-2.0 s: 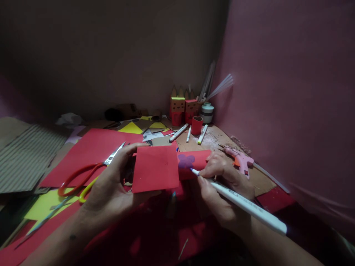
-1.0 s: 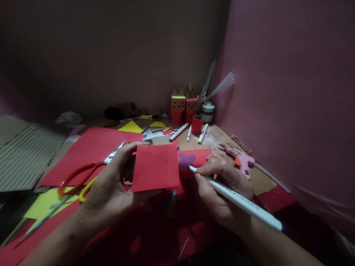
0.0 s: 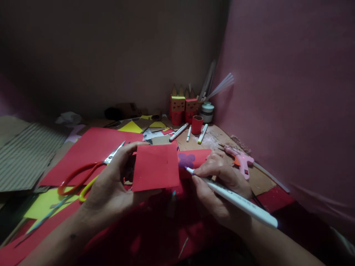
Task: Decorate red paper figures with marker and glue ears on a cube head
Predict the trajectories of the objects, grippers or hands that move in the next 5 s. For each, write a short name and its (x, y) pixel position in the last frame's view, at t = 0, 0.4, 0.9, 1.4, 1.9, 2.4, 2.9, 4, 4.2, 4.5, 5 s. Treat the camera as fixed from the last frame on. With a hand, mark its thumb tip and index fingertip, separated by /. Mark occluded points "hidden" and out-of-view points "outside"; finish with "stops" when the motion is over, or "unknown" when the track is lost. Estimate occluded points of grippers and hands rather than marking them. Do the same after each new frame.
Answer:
red paper figure with cube head: (170, 166) (170, 166) (170, 166) (168, 162) (169, 163) (169, 164) (168, 164) (153, 169) (151, 170) stops
white marker with purple tip: (232, 197) (235, 195) (238, 195) (239, 184) (235, 193) (233, 195) (244, 191) (232, 173) (224, 168) (219, 170) (218, 171)
left hand: (164, 184)/(150, 147) (162, 185)/(150, 146) (163, 182)/(149, 146) (162, 176)/(149, 145) (161, 179)/(149, 145) (161, 183)/(150, 145) (157, 184)/(147, 144) unknown
right hand: (196, 176)/(197, 181) (199, 172)/(199, 177) (203, 174)/(204, 178) (206, 170)/(209, 168) (201, 175)/(202, 176) (200, 174)/(202, 179) (208, 173)/(210, 175) (193, 172)/(195, 175) (184, 169)/(190, 173) (179, 171)/(187, 176) (176, 174)/(184, 180)

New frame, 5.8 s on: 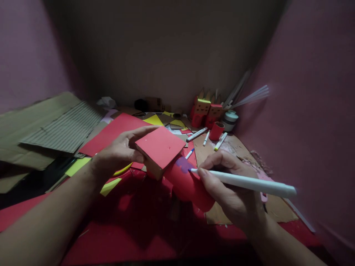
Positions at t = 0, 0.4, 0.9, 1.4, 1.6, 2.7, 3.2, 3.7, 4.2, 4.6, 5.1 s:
red paper figure with cube head: (171, 165) (172, 164) (172, 164) (172, 165) (172, 165) (171, 165) (171, 165) (171, 165) (172, 165) (169, 164) (177, 160)
white marker with purple tip: (242, 181) (242, 181) (247, 185) (250, 182) (252, 183) (246, 187) (247, 188) (253, 191) (256, 182) (258, 187) (233, 189)
left hand: (151, 156)/(162, 129) (149, 159)/(161, 129) (150, 159)/(162, 129) (149, 159)/(162, 129) (150, 159)/(162, 128) (151, 159)/(161, 130) (151, 160)/(162, 130) (151, 159)/(162, 129) (150, 160)/(161, 130) (147, 156)/(156, 129) (157, 144)/(158, 128)
right hand: (197, 171)/(203, 178) (197, 169)/(202, 177) (198, 175)/(205, 181) (202, 171)/(211, 180) (203, 172)/(212, 181) (198, 172)/(204, 180) (198, 174)/(205, 183) (201, 176)/(210, 186) (211, 170)/(220, 183) (218, 170)/(219, 170) (204, 188)/(213, 163)

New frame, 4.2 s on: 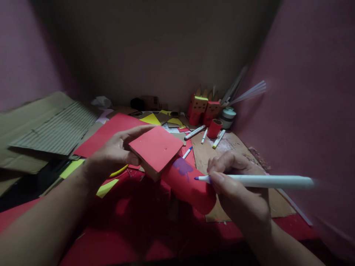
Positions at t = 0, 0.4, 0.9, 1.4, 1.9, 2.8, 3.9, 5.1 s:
red paper figure with cube head: (169, 165) (166, 163) (174, 159) (184, 157) (183, 155) (177, 153) (166, 139) (167, 141)
white marker with purple tip: (254, 181) (255, 186) (231, 188) (215, 194) (208, 201) (205, 200) (214, 186) (213, 185)
left hand: (146, 161)/(157, 129) (143, 156)/(152, 128) (154, 144)/(154, 127) (168, 170)/(166, 173) (173, 176)/(183, 167) (180, 183)/(183, 161) (173, 162)/(171, 149) (174, 161)/(175, 146)
right hand: (208, 170)/(217, 182) (215, 168)/(216, 169) (202, 187)/(210, 162) (203, 183)/(206, 170) (192, 191)/(200, 177) (191, 188)/(197, 178) (185, 172)/(187, 168) (183, 169)/(184, 173)

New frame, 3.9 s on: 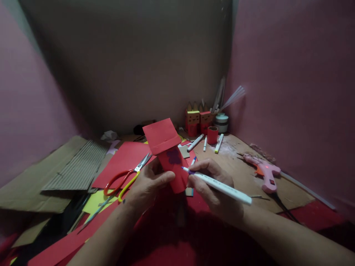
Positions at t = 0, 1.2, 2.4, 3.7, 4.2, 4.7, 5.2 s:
white marker with purple tip: (217, 185) (217, 184) (217, 182) (216, 190) (214, 191) (219, 189) (211, 187)
right hand: (190, 178)/(191, 174) (189, 177)/(191, 180) (188, 176)/(191, 179) (185, 182)/(188, 185) (188, 187)/(190, 193) (187, 183)/(190, 185) (183, 183)/(184, 183)

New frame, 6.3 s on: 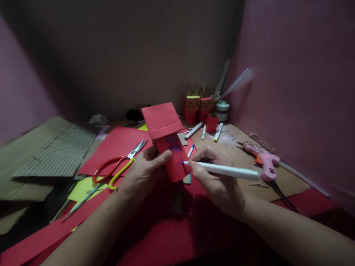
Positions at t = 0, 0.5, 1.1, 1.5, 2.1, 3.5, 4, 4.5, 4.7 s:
white marker with purple tip: (221, 169) (224, 163) (224, 163) (225, 166) (224, 178) (218, 178) (219, 182) (223, 180) (224, 179)
right hand: (188, 162)/(192, 168) (194, 159)/(197, 164) (194, 158)/(197, 164) (195, 161)/(197, 166) (190, 171)/(193, 177) (182, 171)/(186, 172) (184, 172)/(188, 176) (187, 169)/(193, 174) (188, 170)/(194, 175)

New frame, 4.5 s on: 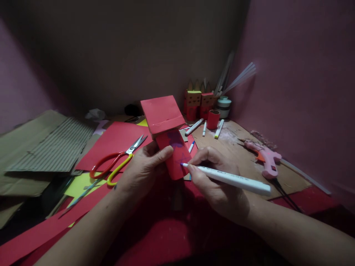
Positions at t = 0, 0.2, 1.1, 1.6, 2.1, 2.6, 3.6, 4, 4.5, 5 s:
white marker with purple tip: (226, 177) (227, 177) (227, 171) (229, 166) (231, 167) (227, 167) (232, 168) (229, 168) stops
right hand: (188, 166)/(194, 171) (189, 166)/(195, 171) (193, 163)/(199, 169) (197, 161)/(201, 168) (195, 159)/(198, 164) (193, 159)/(196, 164) (196, 162)/(200, 167) (193, 162)/(197, 167) (193, 163)/(198, 167) (192, 163)/(195, 169)

